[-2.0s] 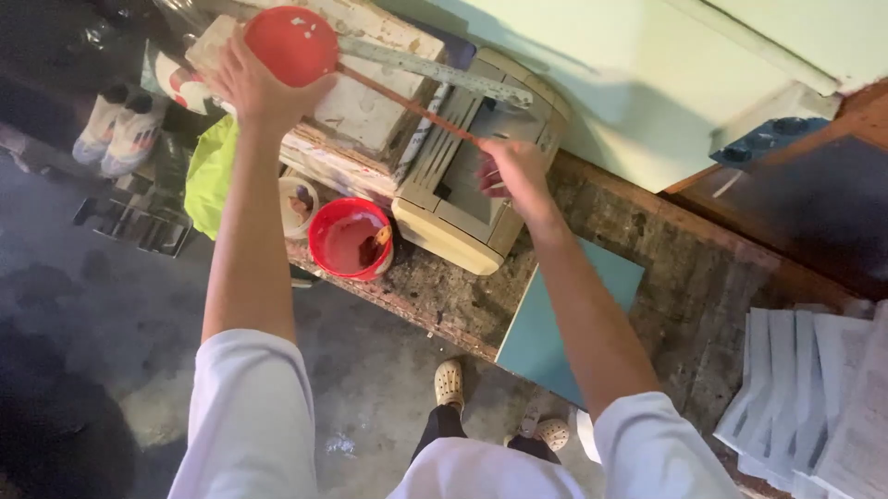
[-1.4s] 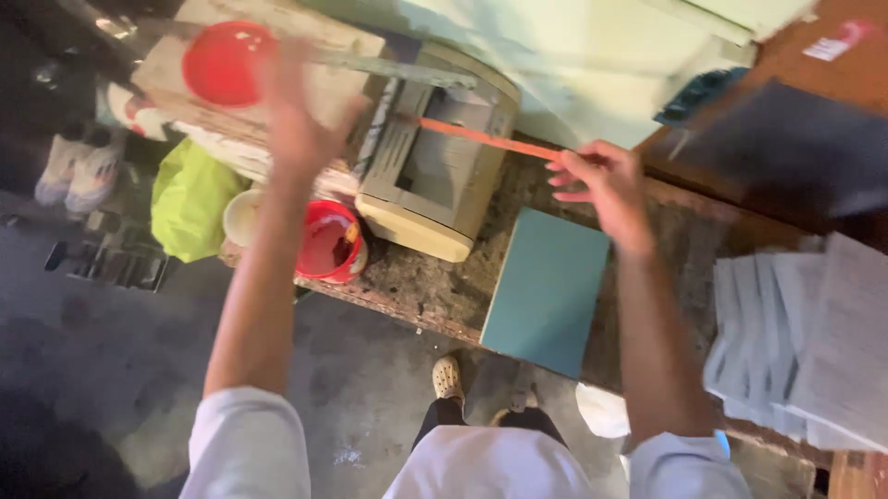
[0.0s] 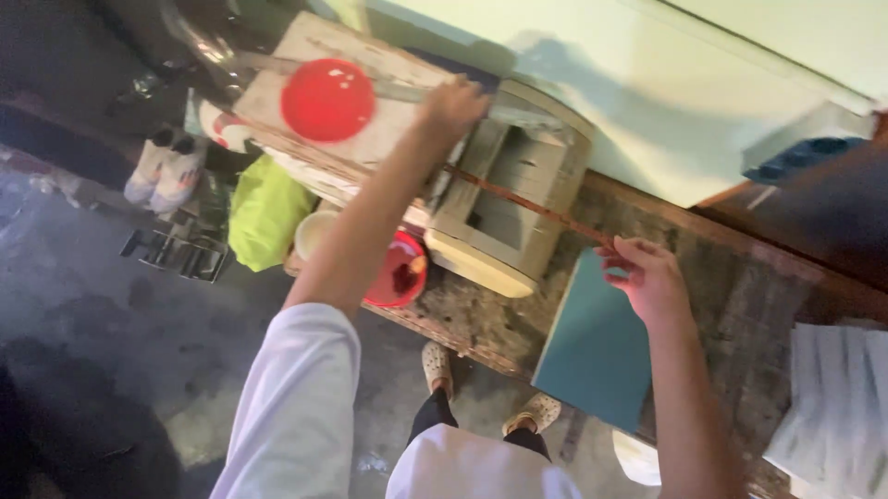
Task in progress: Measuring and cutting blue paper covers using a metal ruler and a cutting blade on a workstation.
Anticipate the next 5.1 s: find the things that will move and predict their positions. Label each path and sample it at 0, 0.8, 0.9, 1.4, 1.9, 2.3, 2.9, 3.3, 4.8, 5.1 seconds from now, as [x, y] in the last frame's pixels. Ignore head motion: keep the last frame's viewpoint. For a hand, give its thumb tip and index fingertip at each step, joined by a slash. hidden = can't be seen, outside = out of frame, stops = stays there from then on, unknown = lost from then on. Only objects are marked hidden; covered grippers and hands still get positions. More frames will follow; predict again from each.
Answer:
long metal ruler: [405, 91] [438, 57] [448, 50] [491, 39] [608, 61] [660, 220] [704, 272] [689, 258] [660, 270] [665, 269]
thin orange stick: [527, 204] [457, 145] [449, 139] [409, 114] [421, 137] stops
left hand: [465, 94]/[478, 102] [489, 65]/[524, 41] [493, 64]/[529, 40] [540, 80]/[558, 60] [559, 96]/[609, 50] [650, 209]/[645, 209] [622, 334]/[622, 304] [629, 352]/[632, 318] [607, 411]/[637, 373] [615, 418]/[654, 371]
right hand: [617, 242]/[614, 253] [515, 190]/[506, 188] [490, 181]/[484, 181] [444, 153]/[443, 164] [562, 186]/[588, 182] [741, 297]/[742, 283] [754, 292]/[751, 297] [727, 269]/[722, 273] [649, 266]/[664, 278] [651, 265]/[665, 275]

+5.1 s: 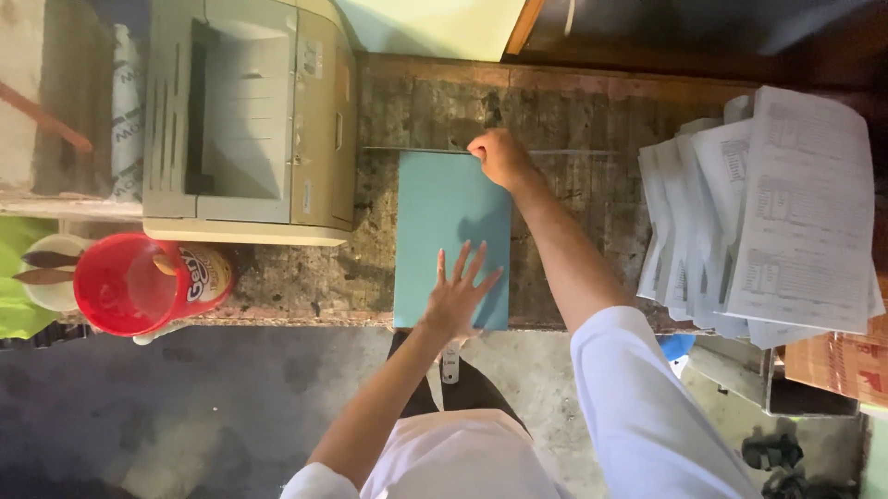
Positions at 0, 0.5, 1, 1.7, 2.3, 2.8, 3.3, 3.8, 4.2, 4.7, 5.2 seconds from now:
long metal ruler: [488, 151] [489, 153] [488, 155] [493, 156] [490, 154] [518, 132] [571, 234] [532, 236] [509, 247] [506, 241] [514, 239]
left hand: [478, 334]/[501, 271] [475, 337]/[499, 276] [474, 339]/[498, 277] [474, 340]/[498, 278] [477, 338]/[499, 277] [494, 309]/[498, 270] [386, 283]/[368, 272] [392, 286]/[379, 270] [397, 286]/[386, 270] [408, 293]/[393, 275] [409, 238]/[389, 224]
right hand: [478, 151]/[491, 159] [480, 152]/[490, 156] [467, 151]/[471, 158] [492, 152]/[491, 162] [487, 155]/[495, 161] [520, 140]/[519, 138] [570, 221]/[566, 231] [526, 239]/[534, 227] [507, 235]/[511, 225] [502, 232]/[504, 225] [512, 216]/[511, 212]

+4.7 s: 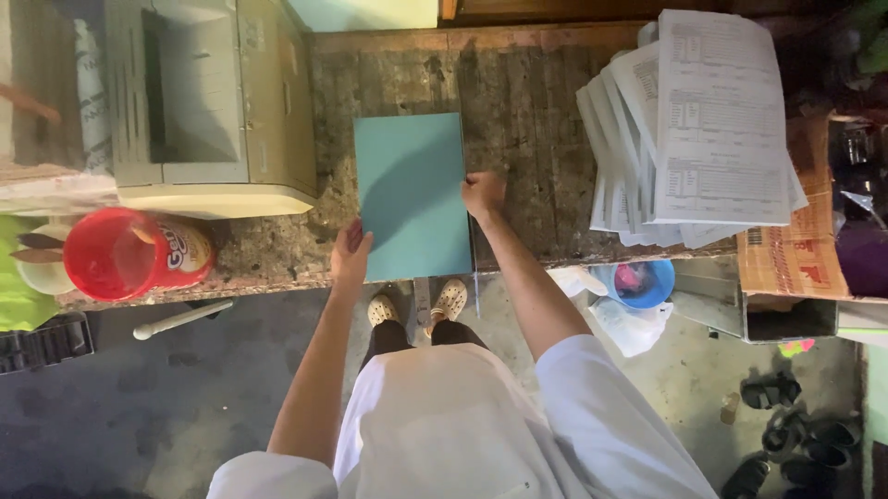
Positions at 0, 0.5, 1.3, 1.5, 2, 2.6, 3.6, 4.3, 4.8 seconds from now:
long metal ruler: [468, 194] [473, 190] [473, 189] [473, 188] [484, 168] [443, 90] [437, 105] [445, 102] [444, 106]
left hand: [369, 235]/[356, 224] [366, 188]/[349, 180] [369, 181]/[350, 175] [367, 183]/[351, 177] [362, 207]/[344, 197] [444, 270]/[444, 216] [439, 273]/[463, 216] [387, 154]/[375, 109] [370, 121]/[365, 99]
right hand: [463, 186]/[465, 180] [469, 168]/[468, 165] [468, 165]/[469, 173] [466, 166]/[467, 165] [483, 151]/[480, 163] [418, 90]/[427, 103] [419, 110]/[418, 114] [466, 106]/[457, 101] [462, 111]/[462, 113]

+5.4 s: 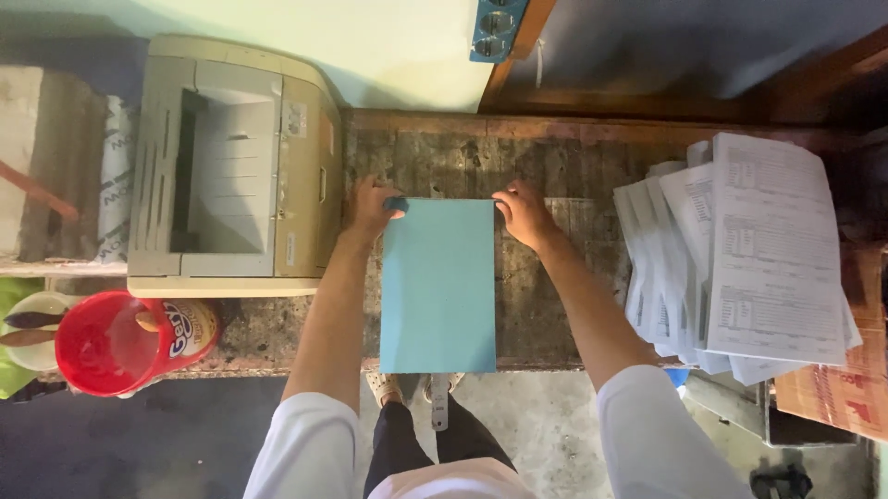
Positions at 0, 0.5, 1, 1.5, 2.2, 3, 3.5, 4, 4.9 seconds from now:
left hand: [399, 212]/[399, 197] [384, 306]/[366, 290] [369, 364]/[373, 347] [392, 389]/[379, 351] [391, 384]/[386, 353] [389, 253]/[370, 234] [423, 269]/[410, 235] [448, 298]/[437, 259] [525, 331]/[510, 260]
right hand: [498, 204]/[495, 198] [486, 187]/[477, 179] [515, 337]/[516, 326] [480, 380]/[506, 341] [486, 386]/[496, 351] [502, 222]/[512, 216] [484, 232]/[503, 213] [452, 266]/[457, 232] [663, 451]/[693, 437]

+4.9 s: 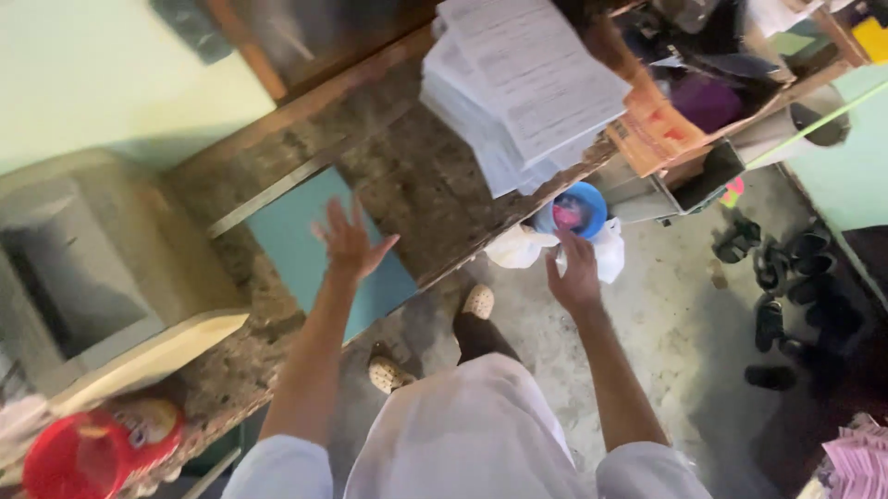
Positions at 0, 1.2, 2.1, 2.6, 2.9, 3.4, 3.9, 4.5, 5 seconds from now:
bundle of printed forms with blue cover: [533, 67] [533, 67] [525, 60] [525, 56] [526, 55] [527, 45] outside [587, 2] [575, 23]
left hand: [398, 240]/[353, 197] [583, 144]/[551, 91] [588, 129]/[546, 89] [581, 108]/[550, 90] [579, 125]/[553, 89] [543, 104]/[526, 76] outside outside [560, 12]/outside
right hand: [549, 255]/[555, 229] [615, 114]/[606, 78] [610, 91]/[613, 84] [613, 80]/[610, 52] [606, 54]/[609, 48] [608, 44]/[614, 35] outside outside outside

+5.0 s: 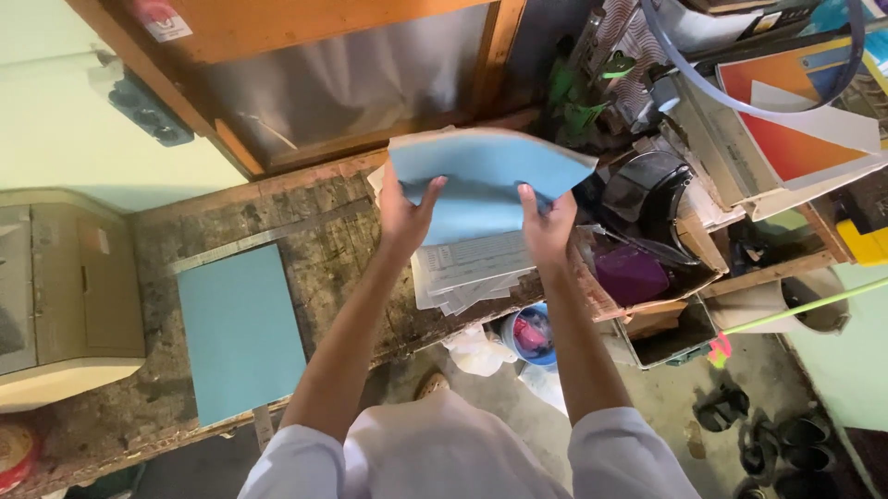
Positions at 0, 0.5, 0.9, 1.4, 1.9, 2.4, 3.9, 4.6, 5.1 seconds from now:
bundle of printed forms with blue cover: [483, 183] [507, 156] [510, 158] [383, 178] [227, 313] [192, 334] [240, 326] [221, 334] [224, 335]
left hand: [442, 178]/[411, 150] [463, 167]/[442, 164] [454, 178]/[439, 166] [323, 209]/[307, 215] [176, 335]/[170, 337] [135, 373]/[142, 369] [206, 376]/[192, 370] stops
right hand: [519, 182]/[532, 174] [539, 183]/[544, 180] [532, 180]/[538, 182] [425, 195]/[433, 196] [252, 305]/[263, 296] [249, 336]/[254, 311] [281, 320]/[293, 301] [258, 392]/[277, 335] [271, 403]/[286, 360]

